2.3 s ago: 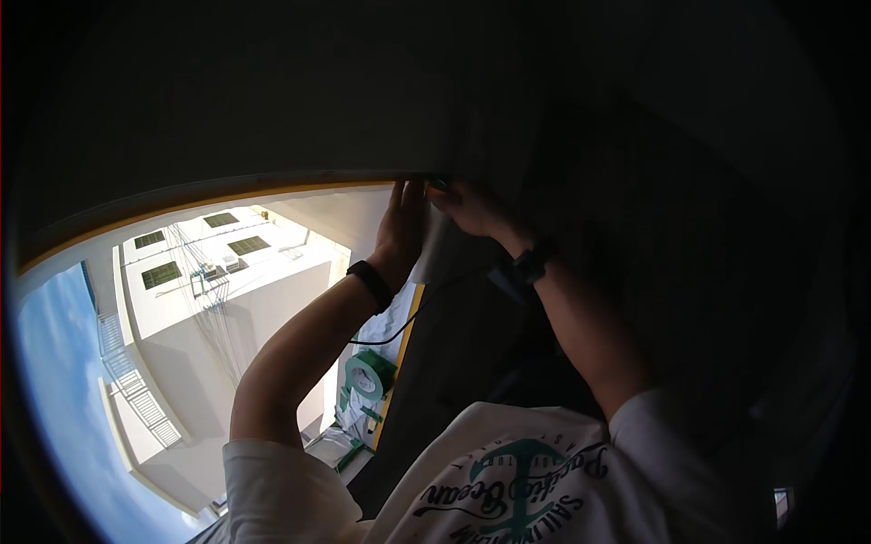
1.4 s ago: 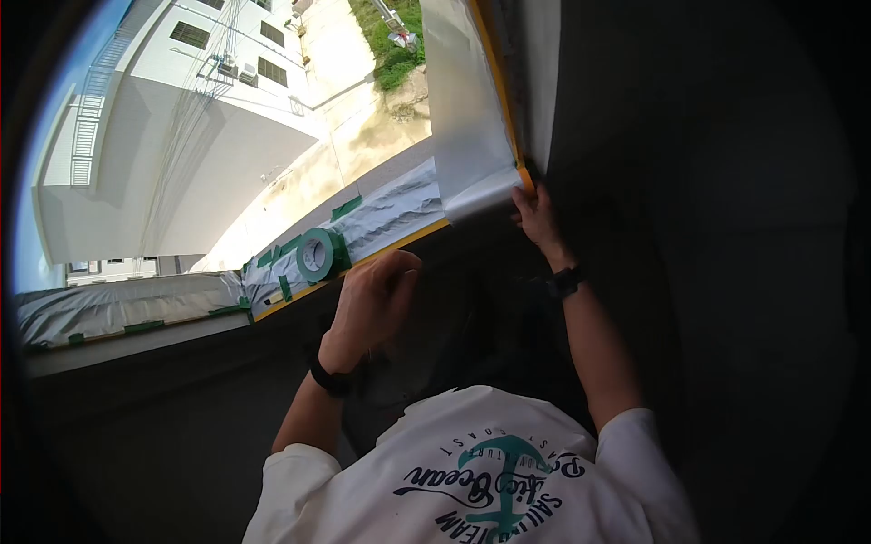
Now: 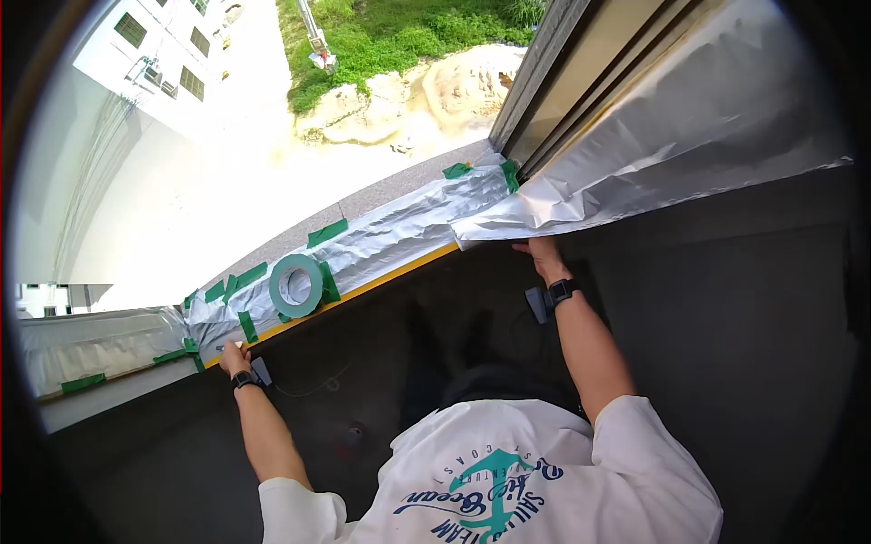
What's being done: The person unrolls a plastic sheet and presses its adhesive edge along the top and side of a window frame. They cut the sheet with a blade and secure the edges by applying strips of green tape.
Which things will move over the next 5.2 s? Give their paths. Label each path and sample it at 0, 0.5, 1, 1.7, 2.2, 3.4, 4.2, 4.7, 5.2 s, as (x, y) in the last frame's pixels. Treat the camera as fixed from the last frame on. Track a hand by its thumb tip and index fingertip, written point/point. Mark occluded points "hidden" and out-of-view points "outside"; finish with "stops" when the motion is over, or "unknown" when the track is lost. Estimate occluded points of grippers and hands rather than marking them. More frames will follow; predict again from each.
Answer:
roll of plastic masking film with yellow edge: (476, 241) hidden hidden hidden hidden hidden (488, 226) (499, 223) (491, 220)
translucent plastic sheet with yellow adhesive edge: (667, 136) (600, 133) (521, 61) (522, 56) (527, 72) (578, 62) (476, 37) (477, 41) (510, 107)
knife with cream handle: (237, 347) (356, 345) (549, 280) (552, 266) (542, 263) hidden (542, 225) (548, 219) (541, 214)
left hand: (229, 340)/(235, 344) (354, 354)/(350, 350) (518, 283)/(511, 275) (522, 274)/(513, 264) (513, 267)/(509, 260) (577, 223)/(572, 202) (494, 176)/(483, 174) (482, 145)/(472, 146) (475, 198)/(462, 195)
right hand: (528, 215)/(524, 210) (522, 215)/(518, 209) (520, 214)/(514, 213) (542, 266)/(531, 267) (512, 252)/(498, 269) (545, 220)/(535, 216) (525, 217)/(513, 209) (531, 218)/(521, 209) (530, 217)/(522, 210)

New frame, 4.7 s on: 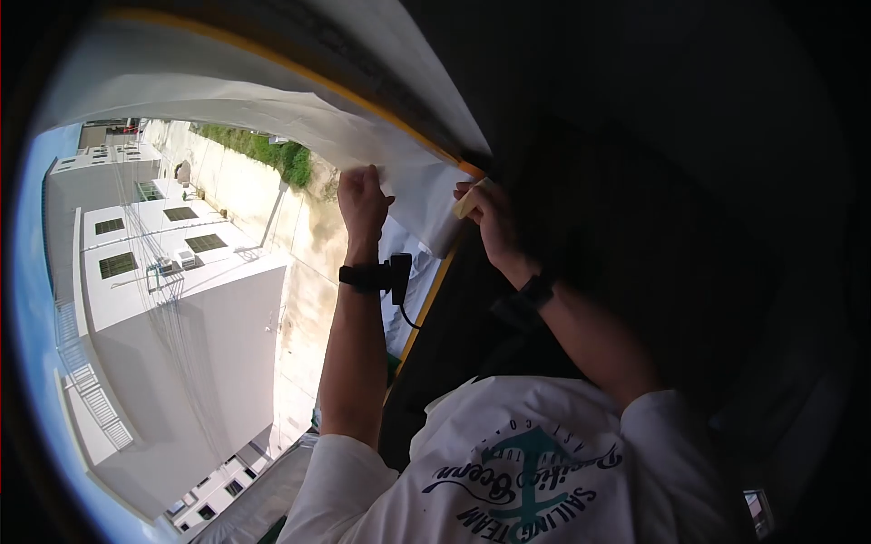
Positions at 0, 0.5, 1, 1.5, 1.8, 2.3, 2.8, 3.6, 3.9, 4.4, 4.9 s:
roll of plastic masking film with yellow edge: (450, 218) (441, 221) (441, 209) (435, 239) (442, 243) (458, 240) (475, 227) (478, 206) (475, 211) (479, 218) (482, 219)
translucent plastic sheet with yellow adhesive edge: (272, 102) (367, 102) (388, 107) (565, 49) (574, 64) (599, 35) outside (415, 12) (425, 11) (483, 3) (479, 35)
knife with cream handle: (468, 200) (467, 201) (469, 201) (483, 225) (495, 223) (518, 255) (446, 212) (421, 218) (433, 213) (445, 238) (459, 216)
left hand: (374, 164)/(372, 170) (417, 209)/(409, 212) (415, 226)/(416, 237) (425, 230)/(428, 235) (429, 233)/(431, 236) (430, 234)/(435, 241) (450, 236)/(458, 245) (453, 236)/(461, 235) (444, 241)/(451, 242) (446, 245)/(451, 244) (447, 247)/(455, 245)
right hand: (476, 186)/(463, 182) (473, 188)/(465, 182) (474, 186)/(465, 183) (472, 200)/(470, 202) (480, 197)/(482, 205) (521, 258)/(519, 250) (456, 210)/(446, 207) (427, 218)/(420, 210) (442, 213)/(438, 206) (438, 223)/(432, 216) (437, 218)/(429, 211)

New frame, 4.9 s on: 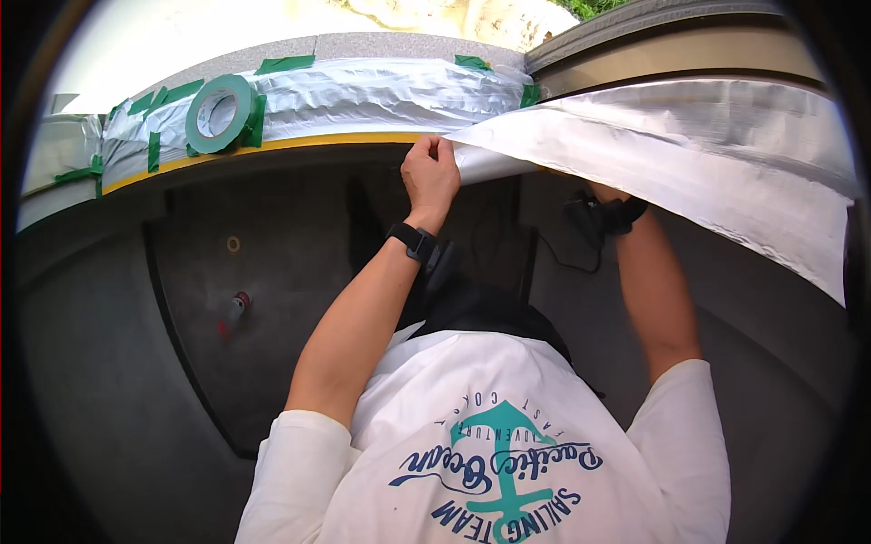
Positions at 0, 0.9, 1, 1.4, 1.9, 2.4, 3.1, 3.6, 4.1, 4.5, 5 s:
roll of plastic masking film with yellow edge: (493, 165) (489, 163) (490, 164) (488, 159) (489, 159) (492, 158) (485, 164) (475, 171) (475, 175) (482, 178) (478, 170)
translucent plastic sheet with yellow adhesive edge: (680, 150) (673, 148) (677, 147) (680, 149) (668, 152) (567, 114) (603, 147) (611, 165) (662, 172) (666, 162) (654, 160)
knife with cream handle: (511, 145) (540, 156) (538, 161) (538, 160) (535, 159) (544, 159) (531, 162) hidden hidden hidden hidden
left hand: (446, 139)/(445, 146) (448, 131)/(442, 142) (447, 131)/(441, 141) (447, 128)/(439, 138) (449, 132)/(438, 144) (448, 134)/(435, 147) (449, 137)/(436, 152) (461, 162)/(441, 156) (463, 200)/(447, 165) (467, 203)/(456, 176) (474, 208)/(458, 167)
right hand: (530, 131)/(524, 118) (542, 146)/(532, 149) (540, 150)/(531, 151) (542, 154)/(530, 153) (541, 155)/(528, 154) (552, 156)/(536, 156) (541, 154)/(525, 157) (538, 151)/(531, 150) (531, 159)/(537, 146) (538, 173)/(551, 161) (542, 193)/(556, 180)

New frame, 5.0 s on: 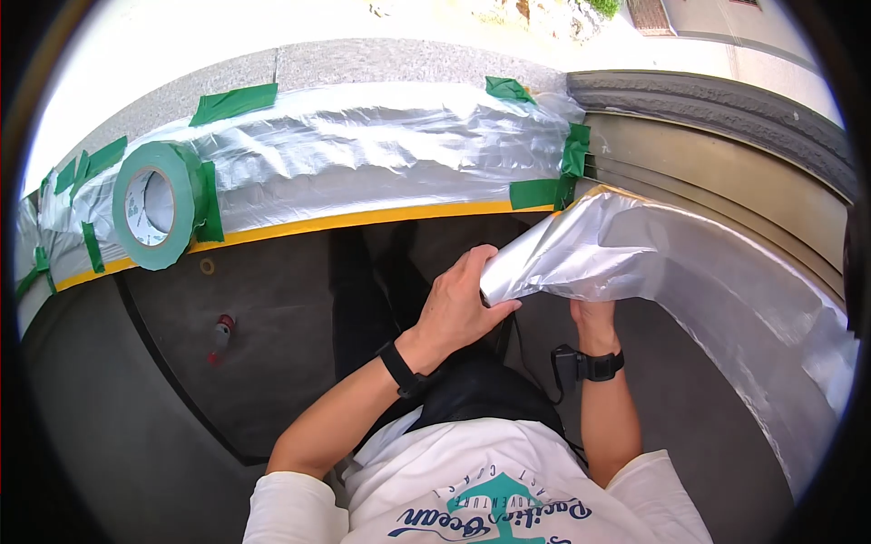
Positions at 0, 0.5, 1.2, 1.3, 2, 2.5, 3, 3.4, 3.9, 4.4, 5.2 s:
translucent plastic sheet with yellow adhesive edge: (721, 292) (719, 291) (701, 241) (700, 236) (695, 253) (704, 259) (707, 212) (710, 211) (727, 200) (732, 194) (711, 288)
knife with cream handle: hidden hidden (560, 210) (559, 208) (553, 219) (550, 224) (562, 255) (561, 260) (564, 259) (559, 246) (552, 227)
left hand: (514, 303)/(495, 251) (510, 246)/(515, 247) (516, 249)/(514, 240) (517, 249)/(513, 240) (510, 244)/(511, 242) (511, 244)/(514, 250) (504, 238)/(514, 254) (499, 238)/(513, 252) (521, 249)/(537, 262) (538, 241)/(554, 259) (538, 221)/(563, 236)
right hand: (580, 263)/(592, 242) (591, 269)/(597, 253) (576, 253)/(592, 232) (573, 254)/(587, 233) (571, 266)/(585, 243) (570, 266)/(582, 246) (568, 248)/(559, 241) (567, 254)/(563, 245) (570, 256)/(566, 242) (570, 256)/(568, 243) (573, 261)/(569, 249)

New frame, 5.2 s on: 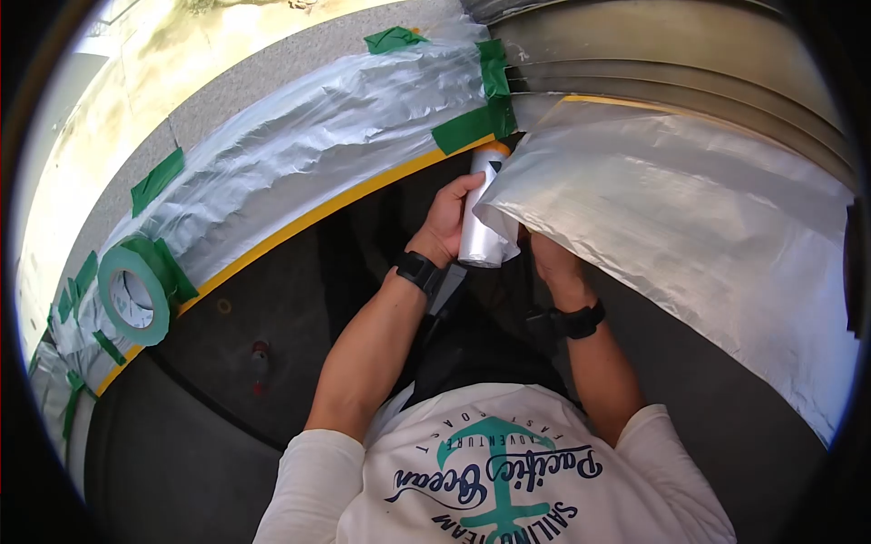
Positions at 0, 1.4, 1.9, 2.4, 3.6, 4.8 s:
roll of plastic masking film with yellow edge: (483, 207) (478, 210) (470, 210) (415, 221) (201, 446) (233, 295)
translucent plastic sheet with yellow adhesive edge: (687, 218) (692, 130) (694, 235) (716, 67) stops
knife with cream handle: (498, 169) (518, 222) (512, 242) (490, 292) (199, 229) hidden
left hand: (476, 170)/(511, 176) (467, 169)/(505, 180) (457, 168)/(488, 172) (393, 192)/(413, 191) (198, 450)/(194, 417) (226, 289)/(234, 290)
right hand: (529, 199)/(522, 187) (526, 218)/(510, 206) (522, 237)/(512, 233) (500, 284)/(478, 279) (200, 237)/(220, 223) (263, 264)/(277, 244)

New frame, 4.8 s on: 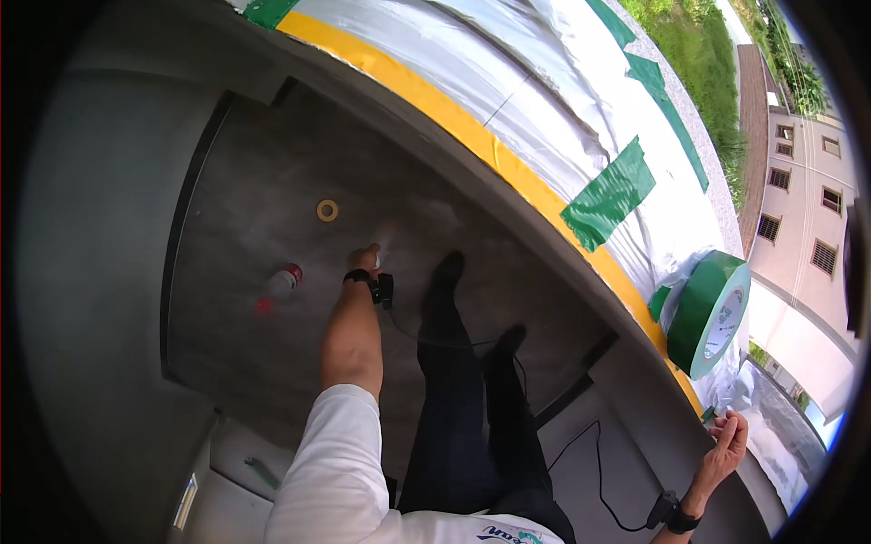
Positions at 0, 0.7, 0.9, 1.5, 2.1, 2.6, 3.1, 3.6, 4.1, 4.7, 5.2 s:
translucent plastic sheet with yellow adhesive edge: (783, 435) (783, 435) (783, 435) (783, 435) hidden hidden (809, 435) (808, 439) hidden hidden hidden
left hand: (377, 244)/(374, 251) (365, 275)/(368, 276) (370, 304)/(377, 311) (728, 455)/(737, 436) (730, 430)/(733, 419) (727, 428)/(728, 416) (725, 426)/(723, 409) (733, 431)/(715, 424) (738, 418)/(714, 426) stops
right hand: (733, 421)/(727, 414) (735, 450)/(732, 445) (732, 478)/(728, 475) (710, 435)/(710, 429) (718, 418)/(719, 408) (715, 408)/(713, 401) (722, 414)/(720, 406) (720, 413)/(718, 407) (719, 415)/(716, 407) (719, 422)/(715, 411) (718, 428)/(713, 418)

